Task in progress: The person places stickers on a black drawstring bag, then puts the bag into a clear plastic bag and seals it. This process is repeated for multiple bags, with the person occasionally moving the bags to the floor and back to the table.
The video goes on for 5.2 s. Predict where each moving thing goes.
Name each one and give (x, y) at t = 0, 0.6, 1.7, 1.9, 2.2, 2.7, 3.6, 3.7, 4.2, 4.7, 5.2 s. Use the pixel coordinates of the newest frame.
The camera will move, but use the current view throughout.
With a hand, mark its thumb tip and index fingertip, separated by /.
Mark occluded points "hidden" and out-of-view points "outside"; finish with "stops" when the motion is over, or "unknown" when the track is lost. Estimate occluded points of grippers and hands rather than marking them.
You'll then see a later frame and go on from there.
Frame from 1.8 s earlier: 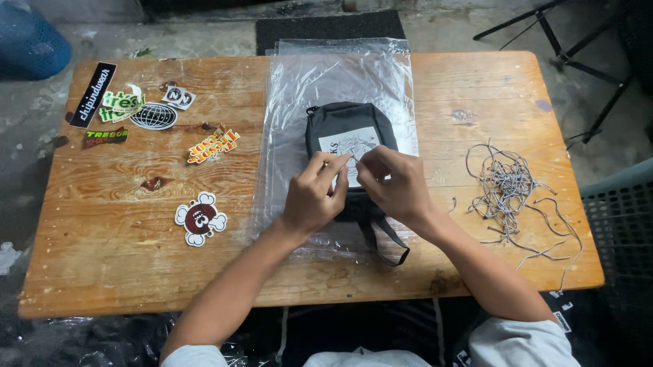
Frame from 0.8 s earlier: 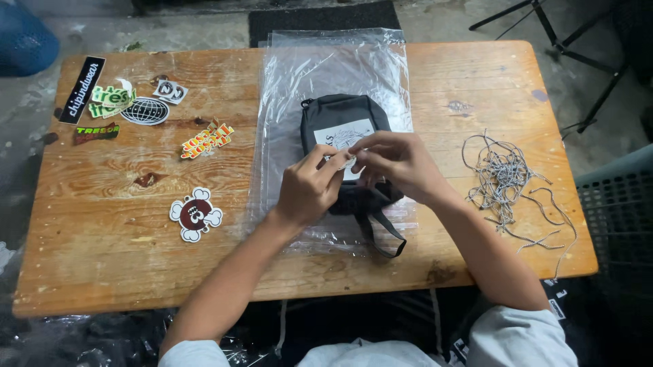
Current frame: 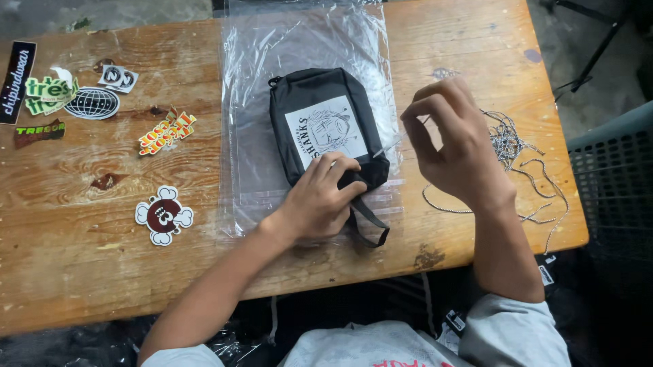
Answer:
skull and crossbones tag: hidden (351, 136) (355, 155) (353, 155) (353, 157) (354, 158) (355, 157) (356, 158) (355, 154) (350, 154) (354, 163)
short gray string: (386, 149) (343, 161) (341, 157) (339, 157) (334, 154) (334, 161) (334, 165) (335, 166) (340, 168) (336, 167) (334, 170)
left hand: (342, 200)/(363, 186) (343, 169)/(327, 193) (338, 163)/(337, 164) (335, 158)/(333, 158) (333, 155)/(332, 153) (328, 160)/(326, 157) (326, 164)/(330, 169) (327, 164)/(331, 170) (336, 164)/(342, 163) (330, 164)/(335, 166) (326, 161)/(331, 168)
right hand: (408, 114)/(404, 117) (363, 179)/(351, 154) (345, 150)/(337, 143) (340, 151)/(339, 145) (332, 155)/(330, 149) (340, 164)/(332, 162) (341, 158)/(344, 160) (343, 165)/(352, 165) (334, 170)/(337, 173) (339, 155)/(337, 168) (336, 163)/(336, 164)

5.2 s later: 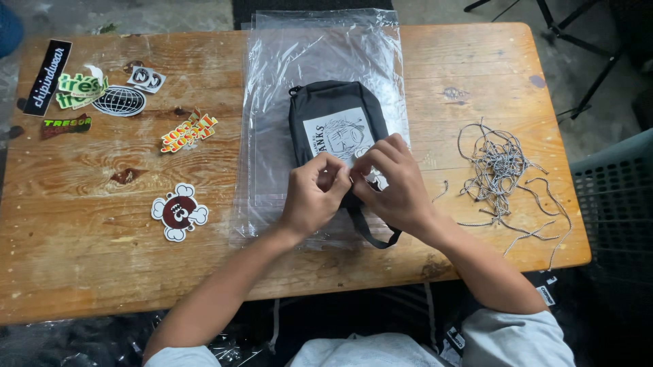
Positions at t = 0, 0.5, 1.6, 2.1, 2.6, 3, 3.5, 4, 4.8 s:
black pouch with white Shanks patch: (338, 140) (338, 140) (338, 138) (337, 139) (339, 141) (340, 141) (339, 142) (346, 149) (406, 223)
skull and crossbones tag: (372, 171) (367, 172) (370, 174) (362, 167) (374, 170) (365, 153) (346, 147) (364, 150) (413, 218)
short gray string: (351, 177) (351, 173) (353, 173) (354, 167) (344, 178) (349, 184) (341, 180) (376, 185) (424, 256)
left hand: (345, 168)/(349, 176) (351, 168)/(349, 171) (349, 167)/(354, 173) (348, 163)/(353, 165) (347, 174)/(348, 177) (322, 158)/(319, 152) (315, 136)/(278, 123) (336, 139)/(324, 136) (303, 190)/(298, 180)
right hand: (355, 170)/(356, 171) (359, 165)/(355, 169) (361, 164)/(357, 169) (365, 162)/(363, 165) (374, 174)/(385, 148) (386, 144)/(386, 131) (383, 150)/(386, 148) (429, 143)/(451, 125) (435, 235)/(443, 233)

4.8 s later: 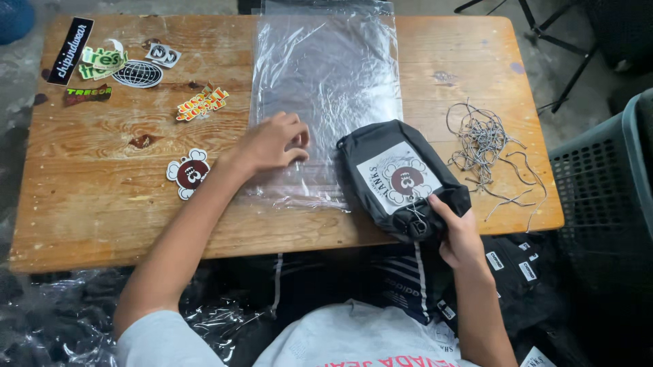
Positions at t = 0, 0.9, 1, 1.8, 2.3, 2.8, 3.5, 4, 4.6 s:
black pouch with white Shanks patch: (400, 180) (402, 187) (398, 177) (344, 91) (346, 86) (358, 84) stops
skull and crossbones tag: (406, 180) (406, 183) (399, 171) (345, 91) (345, 85) (361, 80) (358, 86) (359, 89) (354, 88)
clear plastic bag: (326, 107) (334, 112) (334, 112) (347, 102) (339, 104) (338, 106) stops
left hand: (307, 156)/(302, 147) (350, 149)/(344, 151) (353, 151)/(348, 155) (358, 144)/(353, 149) (352, 193)/(329, 156) (280, 167)/(280, 163) (288, 181)/(284, 176) (349, 142)/(346, 117) (347, 151)/(343, 103)
right hand: (426, 189)/(433, 190) (433, 201)/(437, 203) (426, 188)/(430, 190) (374, 122)/(371, 116) (370, 116)/(376, 110) (376, 116)/(378, 115) (373, 147)/(387, 130) (382, 126)/(392, 104) (358, 134)/(372, 89)

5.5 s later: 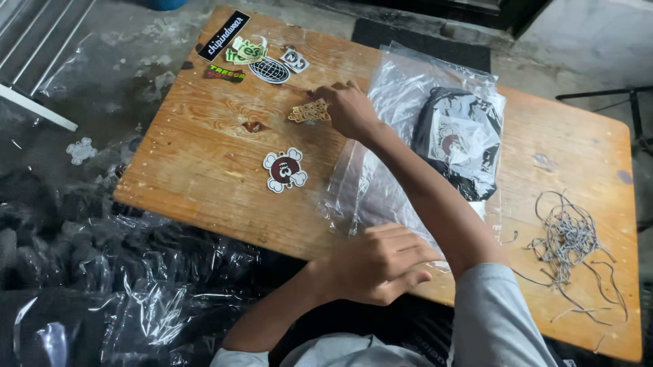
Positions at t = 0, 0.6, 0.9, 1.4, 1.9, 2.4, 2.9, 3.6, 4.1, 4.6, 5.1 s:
black pouch with white Shanks patch: (459, 144) (459, 144) (459, 144) (459, 144) (459, 144) (459, 144) (459, 144) (459, 144) (462, 148) (459, 148) (481, 135)
clear plastic bag: (426, 158) (429, 158) (430, 156) (459, 159) (456, 158) (444, 159) (436, 160) (459, 142) (451, 136) (446, 135) (468, 132)
orange and yellow lettered sticker: (308, 111) (399, 105) (490, 212) (470, 225) (468, 138) (479, 137) (479, 137) (479, 137) (478, 142) (473, 141) (500, 125)
left hand: (428, 274)/(436, 260) (417, 236)/(418, 211) (416, 230)/(421, 211) (457, 188)/(448, 189) (462, 192)/(459, 189) (365, 230)/(397, 212) (350, 211)/(368, 210) (382, 183)/(379, 184) (381, 138)/(373, 147) (395, 196)/(436, 172) (452, 164)/(485, 148)
right hand: (337, 105)/(313, 92) (421, 123)/(417, 119) (514, 227)/(507, 215) (460, 255)/(463, 224) (425, 203)/(446, 177) (446, 280)/(478, 250) (498, 240)/(498, 238) (514, 200)/(506, 202) (510, 176)/(505, 185) (499, 176)/(496, 184) (491, 165)/(496, 148)

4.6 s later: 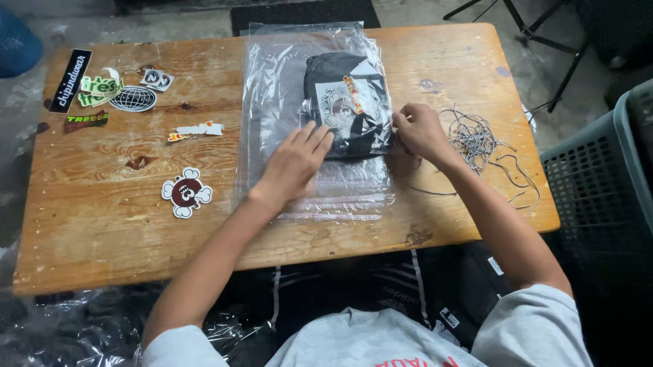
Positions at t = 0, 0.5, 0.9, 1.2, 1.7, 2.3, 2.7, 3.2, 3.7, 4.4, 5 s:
black pouch with white Shanks patch: (347, 105) (345, 88) (282, 165) outside outside outside hidden hidden hidden hidden hidden
clear plastic bag: (322, 99) (324, 91) (277, 153) outside outside outside hidden hidden hidden hidden hidden
orange and yellow lettered sticker: (353, 94) (355, 72) hidden hidden hidden hidden hidden hidden hidden hidden hidden
black pouch with white Shanks patch: hidden hidden hidden hidden hidden hidden outside outside outside (486, 240) (362, 134)
left hand: (308, 173)/(331, 137) (327, 126)/(344, 101) (218, 237)/(171, 203) outside outside (231, 366)/(232, 366) (428, 306)/(426, 303) (510, 362)/(507, 361) outside (478, 251)/(479, 241) (321, 145)/(326, 131)
right hand: (391, 117)/(394, 124) (371, 111)/(366, 94) (354, 156)/(351, 143) (199, 348)/(176, 332) outside (269, 341)/(249, 328) (402, 310)/(400, 309) outside outside (595, 236)/(596, 230) (391, 68)/(388, 73)

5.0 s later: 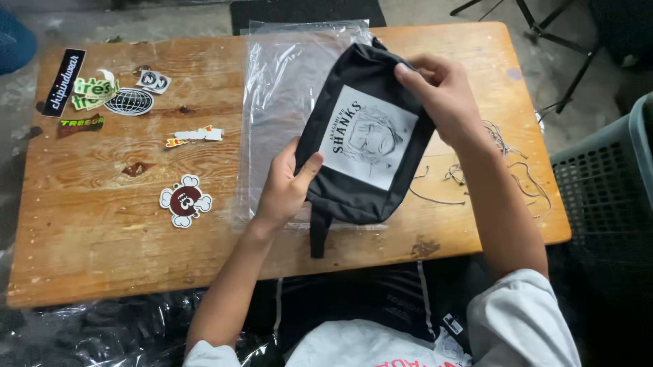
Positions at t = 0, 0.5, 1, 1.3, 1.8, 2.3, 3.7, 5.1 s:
black pouch with white Shanks patch: (365, 136) (348, 126) (352, 123) (353, 122) (343, 124) (346, 122) (352, 120) (321, 137)
left hand: (323, 150)/(328, 135) (319, 142)/(294, 135) (334, 150)/(331, 155) (334, 150)/(331, 152) (329, 156)/(325, 159) (327, 157)/(324, 160) (335, 158)/(329, 164) (385, 307)/(378, 297)
right hand: (398, 69)/(395, 74) (395, 105)/(403, 103) (488, 136)/(488, 131) (460, 124)/(463, 119) (367, 84)/(375, 77) (387, 71)/(380, 71) (472, 145)/(474, 141) (248, 171)/(232, 183)

